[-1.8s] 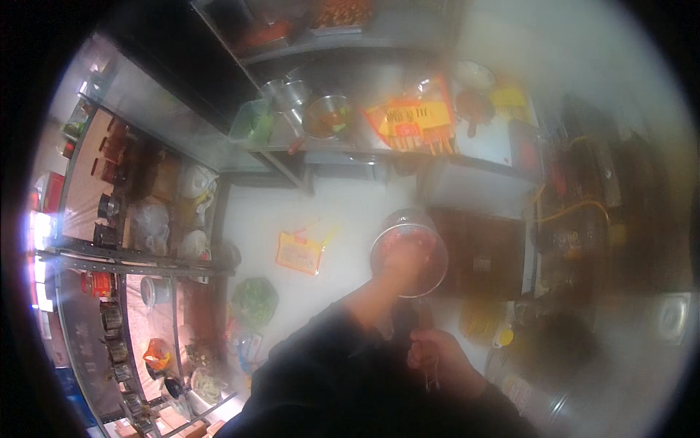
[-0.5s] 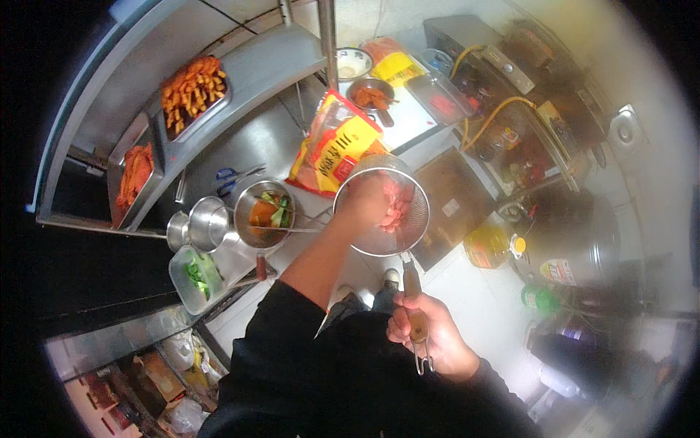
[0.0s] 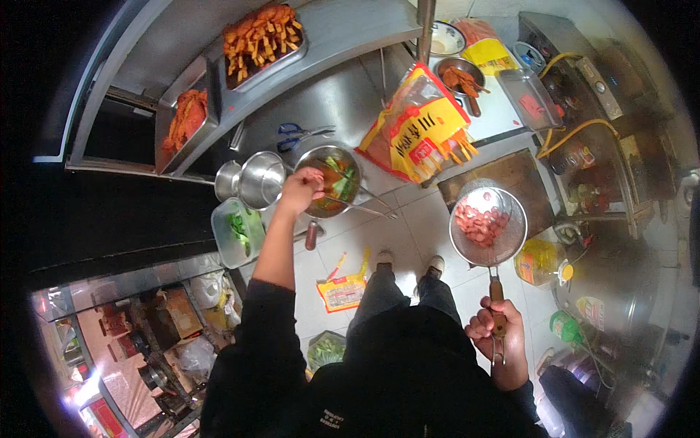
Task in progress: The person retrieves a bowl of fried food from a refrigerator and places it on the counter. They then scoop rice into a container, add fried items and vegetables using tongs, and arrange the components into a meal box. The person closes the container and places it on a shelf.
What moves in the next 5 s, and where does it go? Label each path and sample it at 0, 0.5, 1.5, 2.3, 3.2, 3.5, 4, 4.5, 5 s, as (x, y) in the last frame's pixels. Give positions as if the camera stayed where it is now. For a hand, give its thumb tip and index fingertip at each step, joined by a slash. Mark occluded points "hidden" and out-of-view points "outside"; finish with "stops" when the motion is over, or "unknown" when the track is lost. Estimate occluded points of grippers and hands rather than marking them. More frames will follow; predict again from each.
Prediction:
wire strainer with wooden handle: (488, 226) (455, 216) (452, 240) (454, 238) (440, 237) (447, 233) (472, 246) (500, 289) (541, 413)
left hand: (321, 181)/(324, 170) (434, 254)/(450, 239) (466, 235)/(459, 240) (322, 175)/(326, 166) (453, 234)/(446, 236) (450, 230)/(447, 231) (320, 177)/(322, 175) (378, 276)/(371, 278) (490, 378)/(500, 369)
right hand: (497, 300)/(490, 306) (455, 305)/(447, 307) (446, 323)/(439, 324) (458, 311)/(452, 316) (443, 316)/(436, 319) (450, 313)/(443, 316) (472, 316)/(466, 319) (480, 355)/(474, 358) (511, 425)/(509, 426)

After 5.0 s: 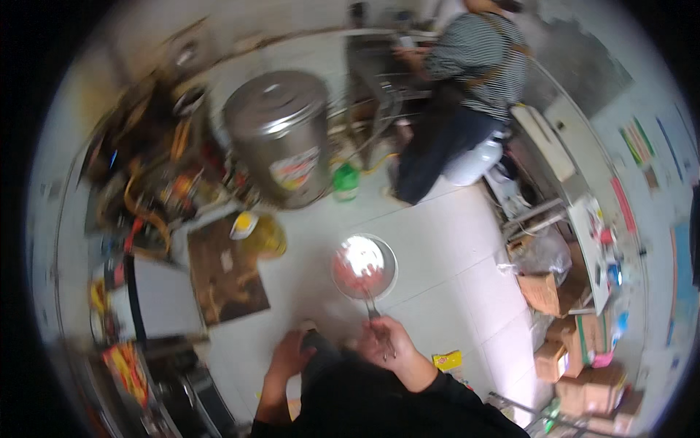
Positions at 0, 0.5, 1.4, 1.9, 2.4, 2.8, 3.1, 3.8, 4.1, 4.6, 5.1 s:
wire strainer with wooden handle: (364, 267) (524, 193) (525, 72) (516, 73) hidden hidden hidden hidden hidden hidden hidden
left hand: (312, 351)/(306, 335) (506, 207)/(506, 218) (509, 60)/(511, 65) (507, 88)/(512, 102) (543, 162)/(537, 158) (483, 202)/(482, 196) (326, 278)/(320, 258) (351, 344)/(353, 340) (327, 343)/(329, 338) (326, 400)/(328, 395) outside
right hand: (376, 321)/(372, 326) (505, 210)/(500, 212) (558, 169)/(555, 169) (549, 162)/(547, 164) (469, 172)/(468, 170) (363, 163)/(369, 169) (238, 171)/(235, 179) (228, 360)/(227, 357) (241, 400)/(240, 397) (224, 379)/(223, 377) outside

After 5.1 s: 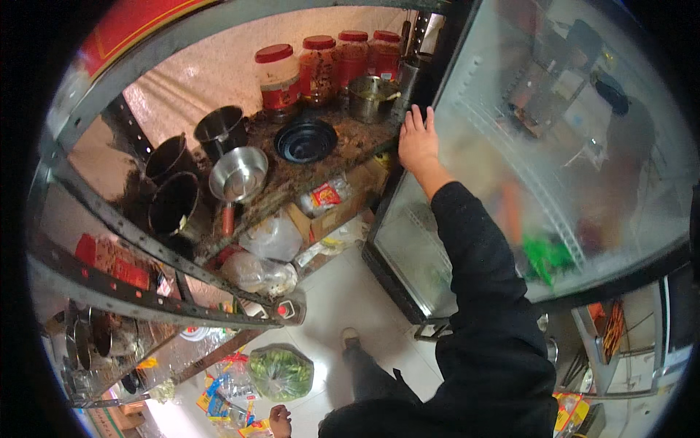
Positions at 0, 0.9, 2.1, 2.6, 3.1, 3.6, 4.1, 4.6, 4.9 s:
large steel bowl of crinkle fries: hidden (429, 239) (477, 216) (441, 260) outside outside outside outside outside
glass refrigerator door: (530, 164) (520, 253) (534, 398) (534, 398) (515, 417) (81, 381) stops
left hand: (282, 407)/(283, 407) (285, 401)/(288, 397) (439, 243)/(436, 245) (378, 301)/(375, 291) outside outside outside outside outside
right hand: (403, 142)/(404, 122) (344, 382)/(351, 361) outside outside outside outside outside outside unknown

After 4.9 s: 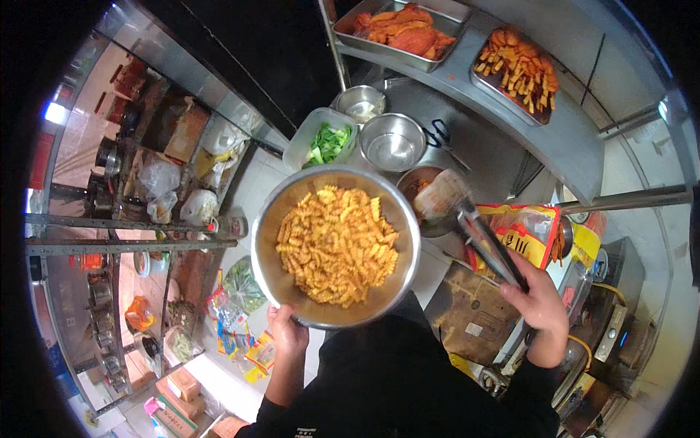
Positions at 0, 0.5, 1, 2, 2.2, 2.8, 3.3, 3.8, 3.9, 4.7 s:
large steel bowl of crinkle fries: (336, 245) (332, 240) (332, 229) (317, 240) (322, 241) (338, 232) (338, 227) (327, 225) stops
metal tongs: (477, 230) (410, 256) (421, 250) (477, 220) (461, 222) (403, 254) (475, 211) (474, 202) (457, 218) (466, 216)
portion of crinkle fries: hidden hidden (377, 216) (429, 202) (429, 202) (429, 202) (429, 202) hidden hidden hidden
portion of crinkle fries: hidden hidden hidden hidden hidden (360, 238) (418, 186) (432, 188) stops
left hand: (294, 304)/(287, 284) (307, 302)/(300, 283) (307, 288)/(302, 268) (284, 300)/(283, 282) (290, 301)/(287, 284) (308, 298)/(299, 279) (308, 292)/(303, 274) (300, 291)/(293, 274) (302, 291)/(294, 273) (294, 289)/(291, 273)
right hand: (497, 286)/(503, 249) (433, 294)/(438, 257) (451, 292)/(449, 260) (491, 247)/(491, 237) (487, 247)/(486, 230) (444, 282)/(437, 256) (499, 256)/(490, 239) (501, 241)/(498, 222) (493, 249)/(489, 226) (497, 247)/(493, 231)

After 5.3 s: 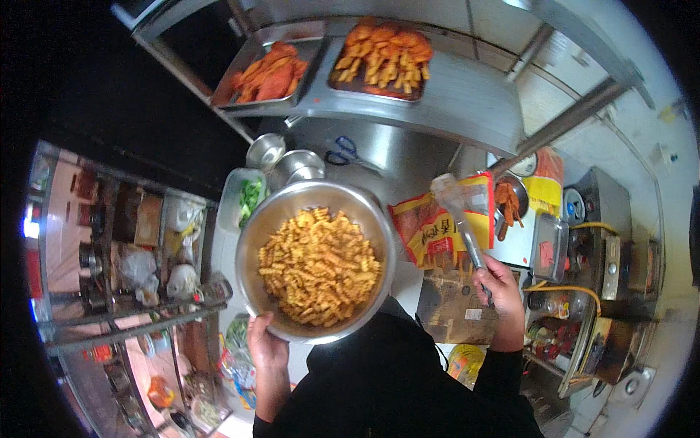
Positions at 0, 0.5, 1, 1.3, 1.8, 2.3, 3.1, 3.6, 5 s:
large steel bowl of crinkle fries: (316, 262) (396, 153) (411, 140) stops
metal tongs: (464, 230) (498, 286) (380, 254) (386, 222) hidden hidden hidden hidden hidden
left hand: (269, 314)/(266, 296) (372, 173)/(369, 168) (302, 268)/(324, 271) (288, 367)/(293, 361) outside outside outside outside (117, 337)/(118, 337)
right hand: (482, 271)/(476, 255) (490, 330)/(493, 310) (408, 285)/(412, 260) (402, 242)/(408, 216) (324, 312)/(317, 299) (283, 390)/(283, 388) outside outside (150, 372)/(152, 374)

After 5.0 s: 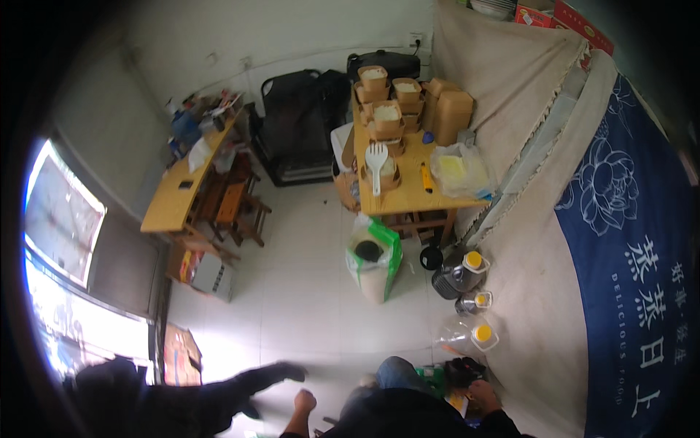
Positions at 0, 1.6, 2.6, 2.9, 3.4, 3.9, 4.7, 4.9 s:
brown paper box of rice: (380, 175) (387, 184) outside outside (610, 425) (639, 353) (633, 221) (622, 185)
left hand: (312, 398)/(311, 397) (346, 151)/(366, 156) outside outside (632, 416)/(630, 424) (652, 337)/(656, 340) (638, 207)/(637, 211) (618, 205)/(615, 204)
right hand: (470, 387)/(471, 389) (390, 176)/(394, 175) outside outside outside (612, 411)/(609, 413) (649, 218)/(644, 216) (637, 185)/(634, 184)

